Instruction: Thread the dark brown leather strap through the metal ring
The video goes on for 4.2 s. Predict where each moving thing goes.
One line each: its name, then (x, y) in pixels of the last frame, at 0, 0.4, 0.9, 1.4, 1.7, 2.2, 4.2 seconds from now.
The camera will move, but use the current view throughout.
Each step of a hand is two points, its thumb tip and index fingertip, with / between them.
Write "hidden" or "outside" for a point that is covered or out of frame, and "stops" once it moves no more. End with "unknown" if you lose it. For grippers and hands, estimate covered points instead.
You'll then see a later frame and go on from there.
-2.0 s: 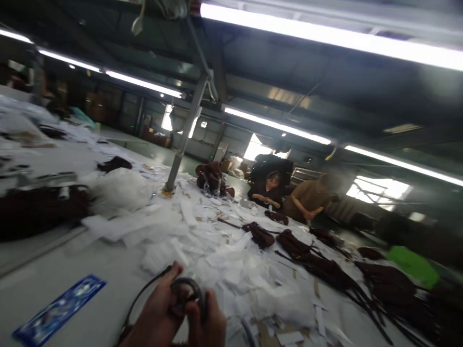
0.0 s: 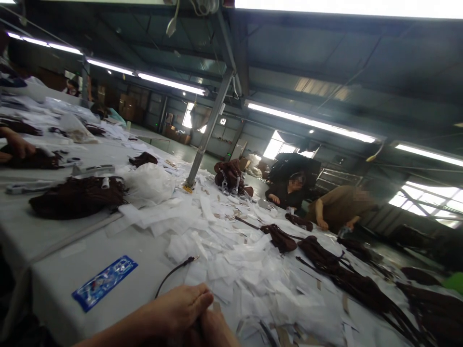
coiled strap in grey wrapping: (202, 305) (198, 311) (199, 298) (204, 305) (207, 310) (199, 310) (209, 260)
left hand: (212, 295)/(209, 303) (209, 278)/(205, 291) (198, 257)/(194, 265) (219, 285)/(211, 269) (216, 282)/(212, 291) (209, 265)/(210, 275) unknown
right hand: (191, 321)/(182, 308) (190, 314)/(192, 305) (198, 297)/(194, 293) (203, 306)/(195, 307) (202, 307)/(196, 305) (204, 303)/(203, 302) (228, 269)/(216, 254)

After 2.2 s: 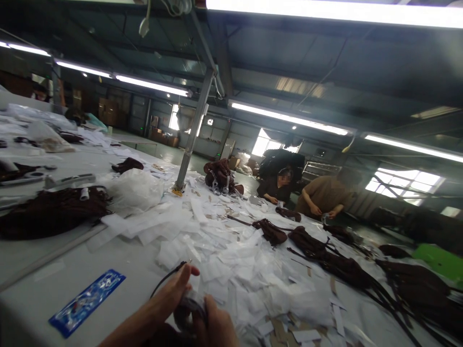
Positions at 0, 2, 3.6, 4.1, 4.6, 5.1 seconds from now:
coiled strap in grey wrapping: (190, 315) (196, 263) (212, 287) (214, 282) (202, 287) (212, 298)
right hand: (194, 307)/(194, 306) (215, 269)/(204, 256) (201, 288)/(204, 281) (204, 292)/(204, 289) (198, 297)/(203, 278) unknown

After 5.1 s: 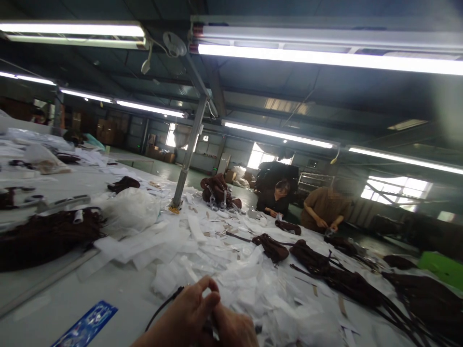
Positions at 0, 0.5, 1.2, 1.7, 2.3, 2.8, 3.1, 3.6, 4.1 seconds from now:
coiled strap in grey wrapping: (210, 325) (219, 307) (217, 301) (208, 304) (166, 219) (141, 235) (129, 243) (118, 253) (130, 276)
left hand: (217, 289)/(215, 297) (224, 275)/(227, 279) (219, 264)/(218, 276) (215, 264)/(215, 274) (172, 193)/(167, 199) (141, 215)/(139, 219) (128, 227)/(124, 231) (119, 235)/(117, 237) (149, 249)/(141, 255)

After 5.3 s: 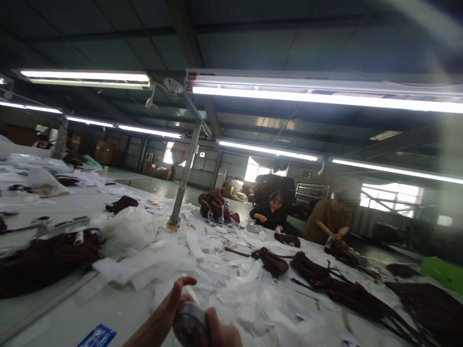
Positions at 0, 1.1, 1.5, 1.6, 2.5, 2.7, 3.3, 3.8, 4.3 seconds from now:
coiled strap in grey wrapping: (191, 325) (201, 318) (201, 319) (202, 316) (206, 303) (210, 318) (216, 342) (215, 343) (193, 324)
left hand: (179, 282)/(195, 286) (206, 273)/(200, 288) (198, 273)/(194, 297) (196, 271)/(191, 294) (201, 264)/(202, 276) (214, 278)/(217, 285) (218, 306)/(213, 324) (212, 319)/(212, 332) (191, 309)/(188, 319)
right hand: (188, 327)/(191, 320) (201, 319)/(203, 309) (212, 315)/(204, 320) (205, 318)/(204, 322) (212, 297)/(208, 304) (216, 316)/(216, 319) (222, 332)/(223, 337) (220, 333)/(221, 338) outside

